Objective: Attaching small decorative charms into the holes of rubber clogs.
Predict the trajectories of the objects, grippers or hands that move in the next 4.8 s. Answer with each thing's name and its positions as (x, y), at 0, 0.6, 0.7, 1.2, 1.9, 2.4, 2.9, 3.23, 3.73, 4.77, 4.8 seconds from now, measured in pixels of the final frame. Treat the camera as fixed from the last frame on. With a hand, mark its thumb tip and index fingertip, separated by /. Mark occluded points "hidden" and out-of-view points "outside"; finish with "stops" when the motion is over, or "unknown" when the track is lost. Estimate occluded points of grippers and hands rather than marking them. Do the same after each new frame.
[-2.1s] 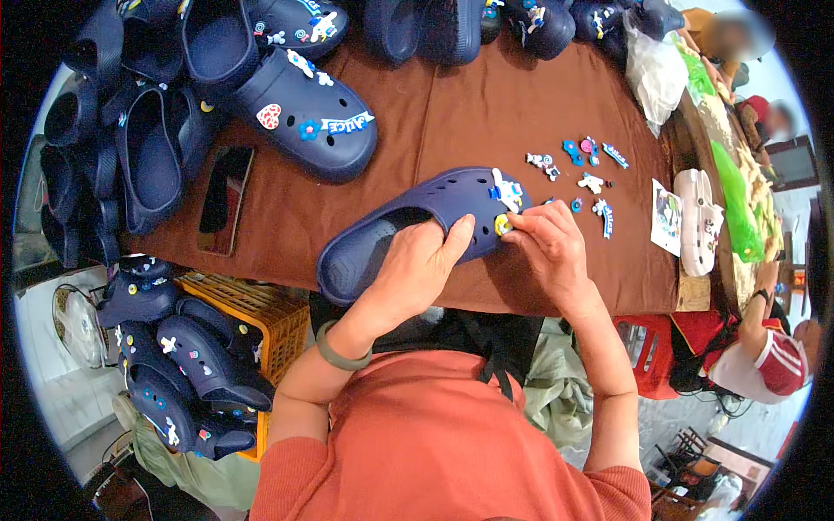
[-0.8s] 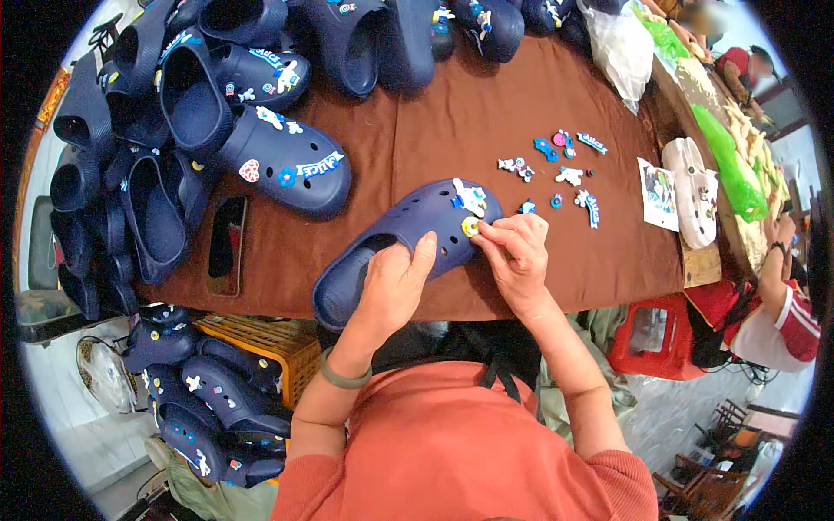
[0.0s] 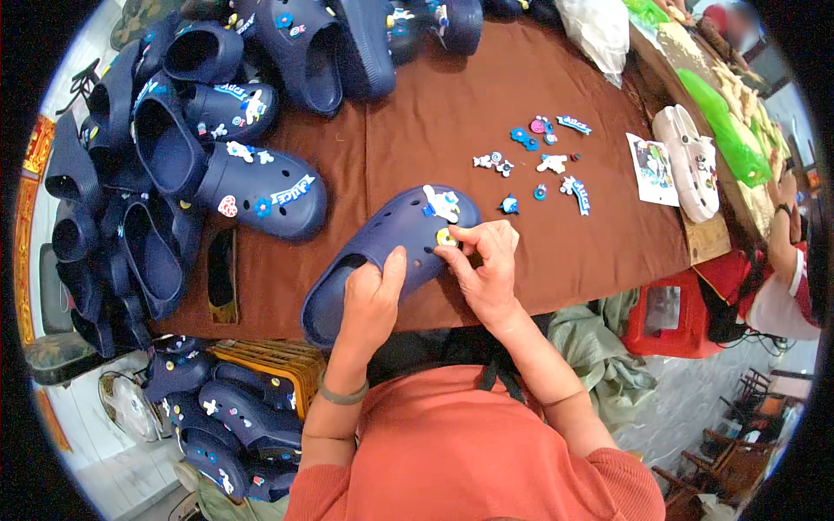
navy rubber clog: (388, 257) (388, 258) (388, 259) (383, 261) (376, 262) (375, 263) (384, 261) (389, 262) (408, 290) stops
yellow ring charm: (446, 237) (446, 237) (447, 237) (448, 237) (447, 238) (444, 237) (447, 235) (460, 249) (487, 298) hidden hidden
blue and white charm: (509, 204) (509, 204) (509, 204) (516, 212) (426, 262) (421, 257) (423, 256) (435, 273) hidden hidden hidden
small round white and blue charm: (540, 193) (540, 193) (540, 193) (540, 193) (540, 193) (540, 193) (540, 193) (540, 193) (543, 194) (446, 264) (445, 264)
left hand: (397, 250)/(409, 267) (395, 251)/(408, 262) (398, 253)/(408, 262) (381, 244)/(404, 262) (389, 245)/(406, 274) (391, 245)/(407, 271) (416, 252)/(405, 264) (424, 273)/(420, 271) (461, 325)/(453, 314) stops
right hand: (439, 250)/(454, 235) (549, 197)/(550, 193) (545, 195)/(546, 186) (518, 222)/(520, 210) (444, 283)/(432, 264) (435, 291)/(427, 257) (431, 298)/(427, 261) (497, 254)/(491, 241) (547, 197)/(553, 183) (467, 274)/(460, 267) (467, 274)/(459, 267)

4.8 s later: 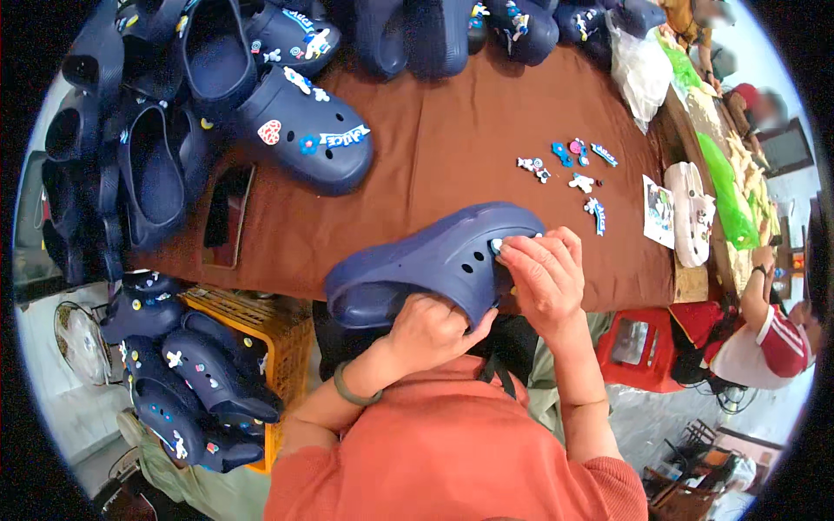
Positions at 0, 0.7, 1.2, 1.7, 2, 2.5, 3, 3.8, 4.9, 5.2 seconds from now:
navy rubber clog: (433, 264) (435, 265) (433, 256) (444, 258) (445, 256) (442, 242) (436, 239) (428, 257) (424, 253) (432, 239)
yellow ring charm: hidden hidden hidden (512, 278) (515, 275) (507, 253) (507, 248) hidden hidden (506, 249)
blue and white charm: hidden hidden hidden hidden (488, 291) (476, 266) (476, 259) hidden hidden (476, 259)
small round white and blue charm: (496, 245) (483, 240) (479, 227) (473, 230) (478, 226) (466, 203) (465, 200) hidden hidden (463, 201)
blue flower charm: (566, 159) (566, 159) (566, 159) (566, 159) (566, 159) (575, 163) (572, 161) (474, 244) (450, 232) (437, 207)
left hand: (485, 314)/(476, 301) (483, 316)/(472, 307) (476, 304)/(470, 291) (478, 298)/(473, 283) (482, 298)/(476, 282) (452, 267)/(451, 256) (454, 236)/(458, 234) (485, 299)/(479, 268) (482, 280)/(472, 274) (452, 235)/(436, 261)
right hand: (510, 260)/(510, 250) (505, 282)/(499, 260) (501, 261)/(494, 239) (571, 157)/(576, 151) (560, 168)/(569, 160) (568, 166)/(576, 160) (562, 166)/(570, 160) (478, 254)/(486, 237) (474, 243)/(462, 229) (530, 141)/(521, 141)

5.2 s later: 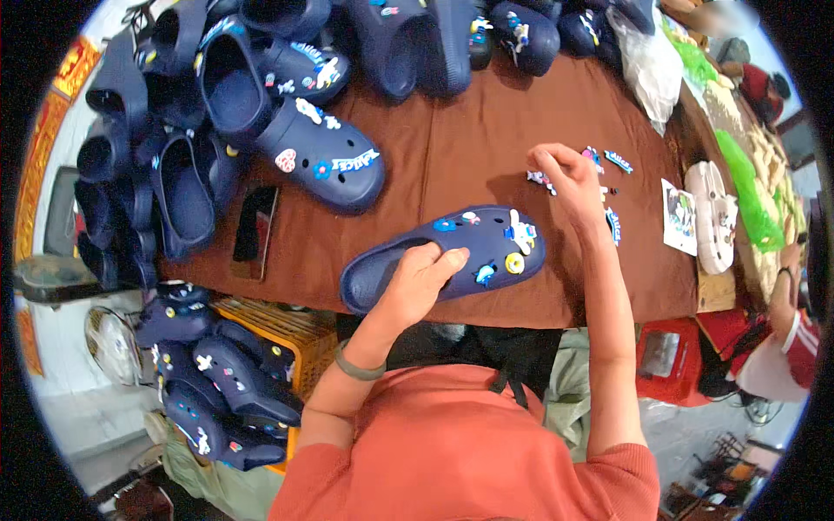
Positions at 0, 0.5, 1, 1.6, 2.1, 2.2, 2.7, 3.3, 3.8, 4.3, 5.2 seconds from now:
navy rubber clog: (443, 255) (464, 233) (444, 232) (441, 238) (446, 228) (444, 234) (446, 232) (447, 234) (450, 233) (449, 237) (282, 146)
navy rubber clog: (388, 42) (388, 42) (388, 42) (388, 42) (388, 42) (388, 42) (388, 42) (388, 42) (388, 42) (388, 42) (393, 18)
yellow ring charm: (515, 263) (488, 206) (480, 203) (490, 210) (492, 202) (488, 206) (485, 201) (494, 209) (496, 209) (497, 212) (302, 66)
blue and white charm: (485, 274) (463, 227) (457, 224) (469, 231) (470, 225) (466, 228) (463, 223) (472, 230) (477, 231) (478, 233) (280, 116)
small round white and blue charm: (470, 218) (438, 189) (428, 187) (432, 194) (435, 185) (433, 188) (434, 187) (439, 192) (442, 191) (442, 194) hidden
blue flower charm: (444, 225) (431, 206) (415, 205) (419, 210) (421, 200) (419, 205) (422, 204) (428, 206) (429, 206) (428, 209) hidden
left hand: (461, 250)/(448, 276) (427, 214)/(439, 214) (388, 261)/(368, 219) (387, 264)/(384, 233) (380, 249)/(381, 231) (384, 253)/(384, 235) (388, 248)/(387, 230) (392, 256)/(388, 238) (392, 255)/(388, 238) (394, 259)/(389, 242) (244, 216)/(251, 192)
right hand: (536, 154)/(529, 155) (523, 160)/(519, 158) (498, 185)/(490, 169) (492, 195)/(472, 178) (571, 129)/(550, 142) (573, 137)/(558, 156) (685, 387)/(610, 409) (689, 331)/(610, 396) (729, 357)/(646, 401) (726, 388)/(649, 400) (405, 57)/(405, 66)

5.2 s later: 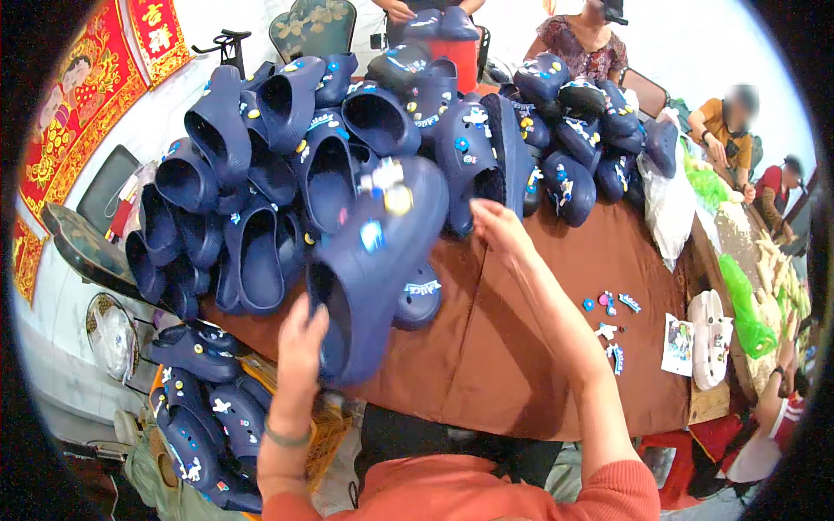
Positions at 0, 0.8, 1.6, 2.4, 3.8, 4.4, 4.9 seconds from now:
navy rubber clog: (375, 267) (472, 97) (476, 108) stops
navy rubber clog: (467, 163) (564, 301) (579, 316) (493, 367) (493, 372) (493, 371) (485, 373)
yellow ring charm: (397, 199) (497, 70) hidden hidden hidden hidden hidden
white cartoon dog charm: (476, 115) (559, 265) (604, 266) hidden (578, 327) stops
blue flower charm: (463, 143) (582, 294) (597, 306) (515, 336) hidden hidden hidden
small pink and white charm: (469, 159) hidden (596, 332) (504, 344) (514, 346) (514, 348) hidden
round white charm: hidden hidden (592, 322) (522, 368) (513, 382) (516, 387) (520, 384)
left hand: (325, 309)/(333, 290) (463, 112)/(450, 85) (526, 388)/(524, 291) (451, 367)/(452, 341) (510, 375)/(514, 377) (512, 377)/(523, 375) (518, 376)/(522, 377)
right hand: (471, 203)/(468, 208) (588, 317)/(570, 293) (526, 365)/(520, 320) (523, 322)/(524, 316) (498, 341)/(504, 339) (487, 331)/(501, 337) (489, 341)/(489, 340)

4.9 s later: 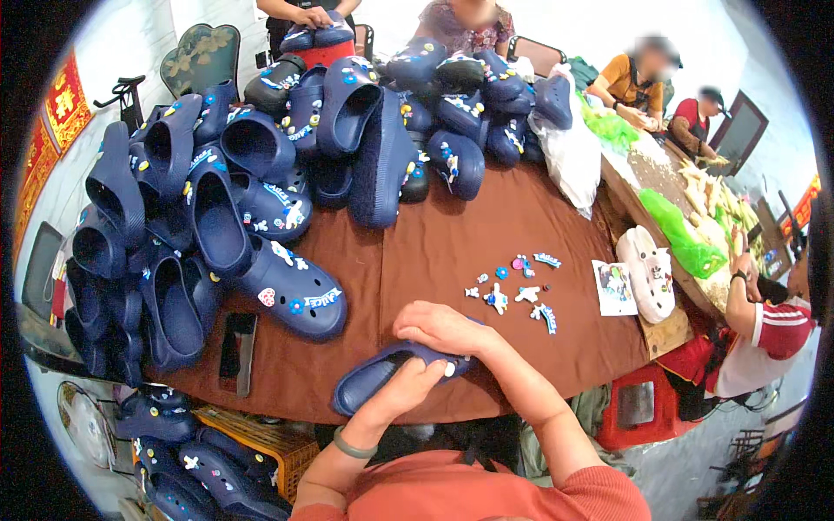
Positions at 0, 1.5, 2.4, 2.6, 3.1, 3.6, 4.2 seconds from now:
round white charm: (450, 369) (448, 372) (443, 373) (441, 372) (435, 371) (432, 373) (439, 371)
left hand: (444, 362)/(451, 361) (445, 365)/(453, 357) (436, 367)/(445, 353) (433, 364)/(440, 348) (427, 358)/(427, 350) (417, 369)/(416, 353) (425, 365)/(426, 358)
right hand: (402, 335)/(404, 334) (396, 334)/(408, 331) (398, 342)/(418, 335) (399, 340)/(402, 333) (418, 346)/(405, 338) (409, 351)/(401, 339) (409, 316)/(409, 317)

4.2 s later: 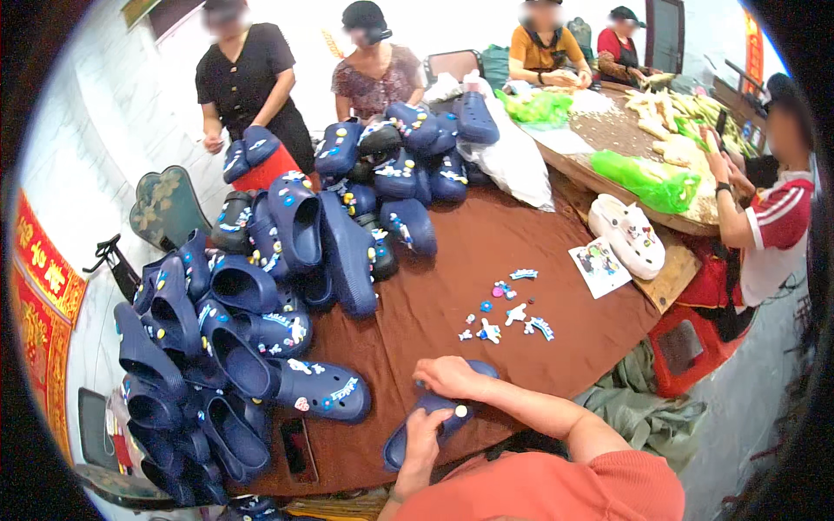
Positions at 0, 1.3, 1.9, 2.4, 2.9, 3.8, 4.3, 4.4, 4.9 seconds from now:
left hand: (446, 410)/(446, 404) (450, 403)/(463, 405) (440, 403)/(451, 406) (438, 400)/(440, 402) (420, 396)/(425, 397) (438, 401)/(446, 406) (446, 407)/(448, 414) stops
right hand: (419, 376)/(421, 376) (479, 406)/(467, 388) (457, 380)/(460, 375) (472, 389)/(474, 393) (447, 429)/(447, 404) (455, 424)/(463, 415) (465, 419)/(468, 414) stops

